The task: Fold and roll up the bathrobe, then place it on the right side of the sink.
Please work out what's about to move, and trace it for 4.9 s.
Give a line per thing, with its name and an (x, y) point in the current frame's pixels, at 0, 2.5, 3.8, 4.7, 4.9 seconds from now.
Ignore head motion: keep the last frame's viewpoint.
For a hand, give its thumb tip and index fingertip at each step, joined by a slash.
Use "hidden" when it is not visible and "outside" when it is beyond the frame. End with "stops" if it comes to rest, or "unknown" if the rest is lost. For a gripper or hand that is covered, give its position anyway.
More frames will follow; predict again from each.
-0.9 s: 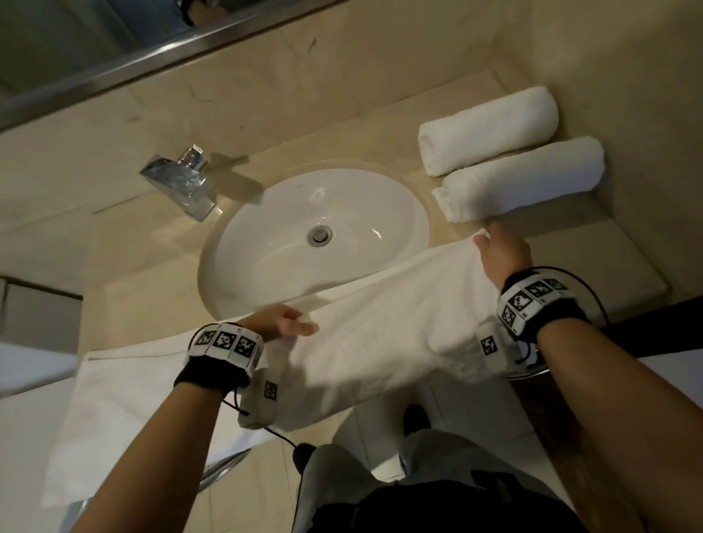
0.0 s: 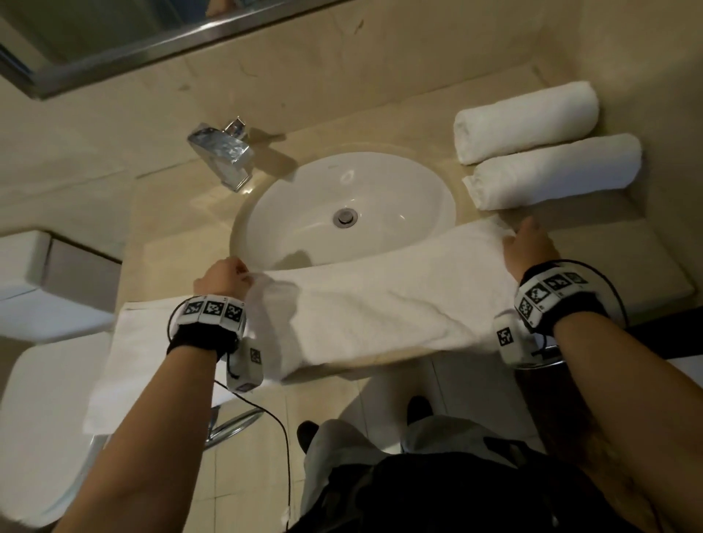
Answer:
long white folded towel: (324, 313) (328, 330) (315, 323) (321, 333) (321, 333)
left hand: (248, 277)/(243, 271) (158, 394)/(132, 408) (111, 288)/(111, 289) (197, 314)/(193, 307) (197, 342)/(196, 338)
right hand: (510, 234)/(524, 230) (439, 268)/(434, 256) (279, 313)/(299, 287) (334, 278)/(325, 283) (327, 280)/(320, 287)

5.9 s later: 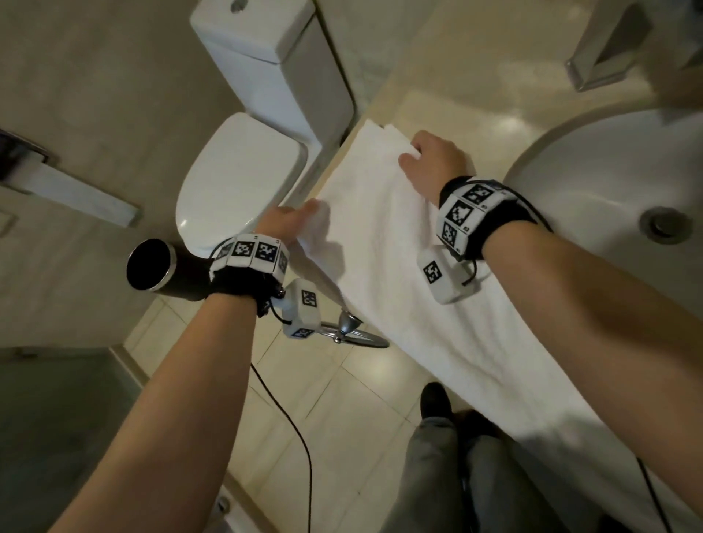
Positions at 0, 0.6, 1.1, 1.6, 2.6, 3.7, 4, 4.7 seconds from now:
long white folded towel: (494, 352) (500, 333) (494, 330) (509, 342) (595, 373) (630, 410) (665, 429) (640, 432)
left hand: (315, 202)/(302, 218) (298, 211)/(291, 207) (310, 207)/(292, 209) (279, 212)/(267, 206) (549, 349)/(490, 297) (670, 501)/(636, 521) (702, 520)/outside outside
right hand: (406, 154)/(413, 153) (423, 146)/(425, 141) (432, 145)/(438, 142) (456, 193)/(471, 199) (613, 296)/(619, 295) outside outside outside

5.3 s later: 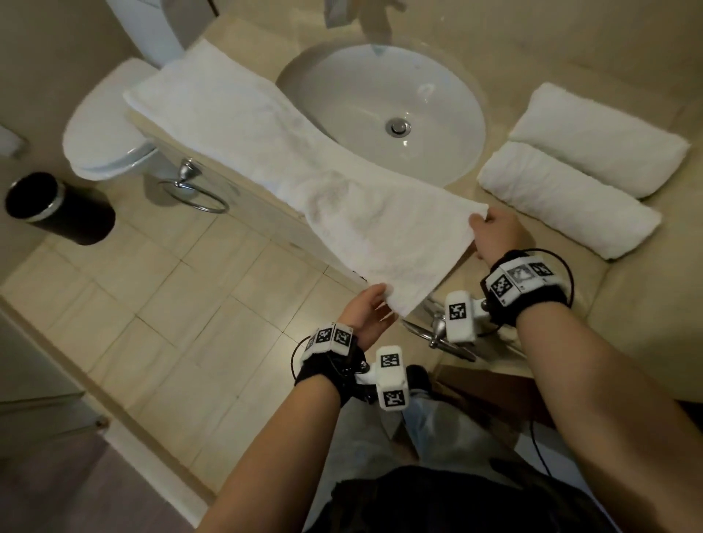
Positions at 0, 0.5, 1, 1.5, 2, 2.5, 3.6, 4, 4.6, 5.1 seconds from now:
left hand: (386, 289)/(386, 295) (387, 302)/(390, 299) (394, 293)/(391, 296) (398, 291)/(385, 281) (396, 261)/(388, 283) (353, 269)/(361, 269) (382, 299)/(363, 294) (374, 302)/(389, 299) (388, 296)/(381, 292) (378, 292)/(374, 302)
right hand: (472, 211)/(472, 228) (470, 232)/(475, 237) (470, 215)/(474, 218) (467, 244)/(453, 239) (444, 266)/(441, 241) (454, 247)/(443, 246) (466, 228)/(460, 230) (463, 246)/(451, 243) (475, 233)/(457, 237) (462, 232)/(465, 231)

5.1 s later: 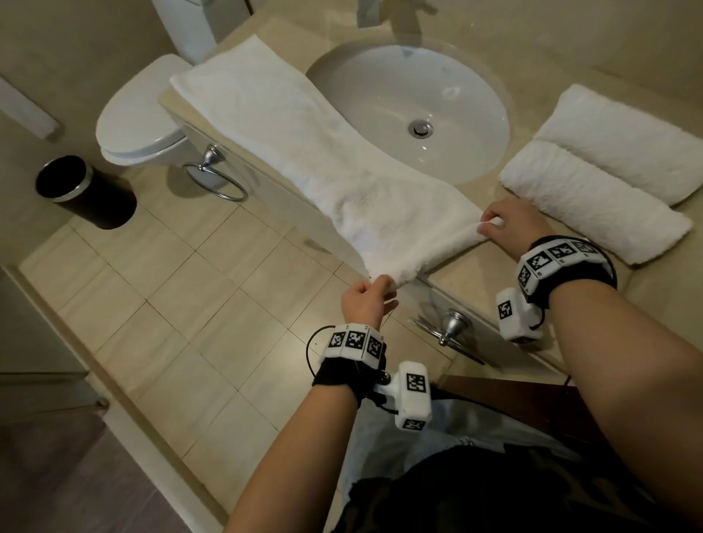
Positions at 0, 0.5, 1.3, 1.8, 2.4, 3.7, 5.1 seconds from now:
left hand: (390, 281)/(386, 290) (382, 272)/(375, 284) (390, 285)/(369, 275) (385, 279)/(400, 275) (395, 277)/(389, 271) (362, 255)/(349, 263) (382, 284)/(381, 247)
right hand: (480, 228)/(484, 228) (471, 225)/(466, 226) (464, 235)/(456, 234) (473, 226)/(464, 228) (463, 222)/(458, 226) (432, 225)/(431, 219) (449, 210)/(445, 220)

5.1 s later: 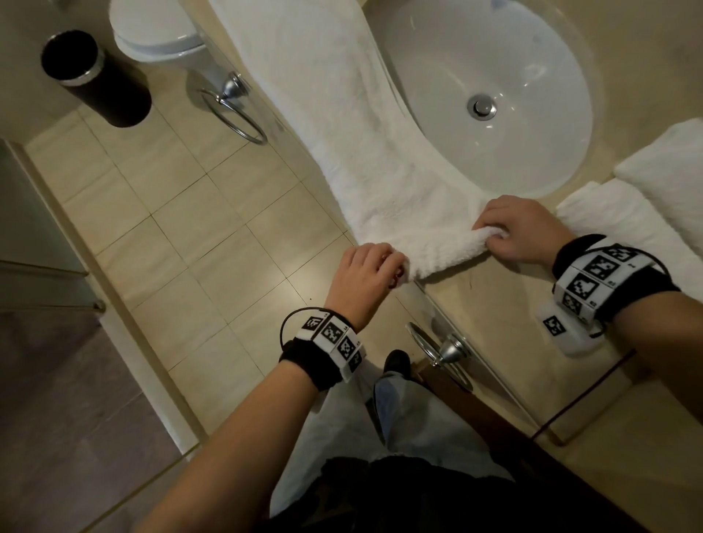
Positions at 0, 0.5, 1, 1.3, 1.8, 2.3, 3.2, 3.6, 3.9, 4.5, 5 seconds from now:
long white folded towel: (357, 137) (359, 135) (359, 131) (358, 128) (354, 127) (353, 129) (350, 126) (345, 119) stops
left hand: (389, 294)/(399, 259) (376, 266)/(376, 257) (369, 259)/(365, 244) (367, 258)/(367, 242) (352, 254)/(351, 255) (350, 245)/(349, 245) (357, 252)/(346, 220) (350, 247)/(346, 250) (353, 241)/(352, 246) (333, 239)/(330, 243) (325, 245)/(334, 246)
right hand: (487, 242)/(478, 244) (480, 223)/(482, 211) (477, 229)/(479, 194) (485, 243)/(467, 225) (461, 205)/(463, 190) (457, 194)/(457, 170) (464, 216)/(437, 200) (462, 222)/(439, 200) stops

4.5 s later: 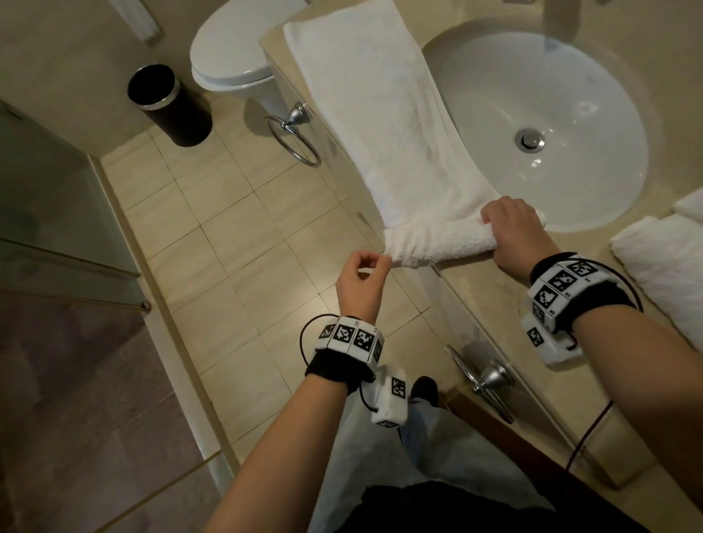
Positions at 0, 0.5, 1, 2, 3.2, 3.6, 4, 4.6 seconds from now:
left hand: (386, 255)/(384, 259) (376, 260)/(385, 261) (380, 249)/(384, 255) (418, 267)/(406, 252) (407, 294)/(418, 249) (399, 253)/(416, 225) (400, 249)/(397, 210) (398, 255)/(380, 250)
right hand: (513, 247)/(491, 226) (512, 252)/(490, 228) (511, 250)/(487, 229) (511, 231)/(502, 233) (491, 244)/(480, 208) (484, 234)/(479, 211) (479, 227)/(477, 199) (538, 201)/(543, 204)

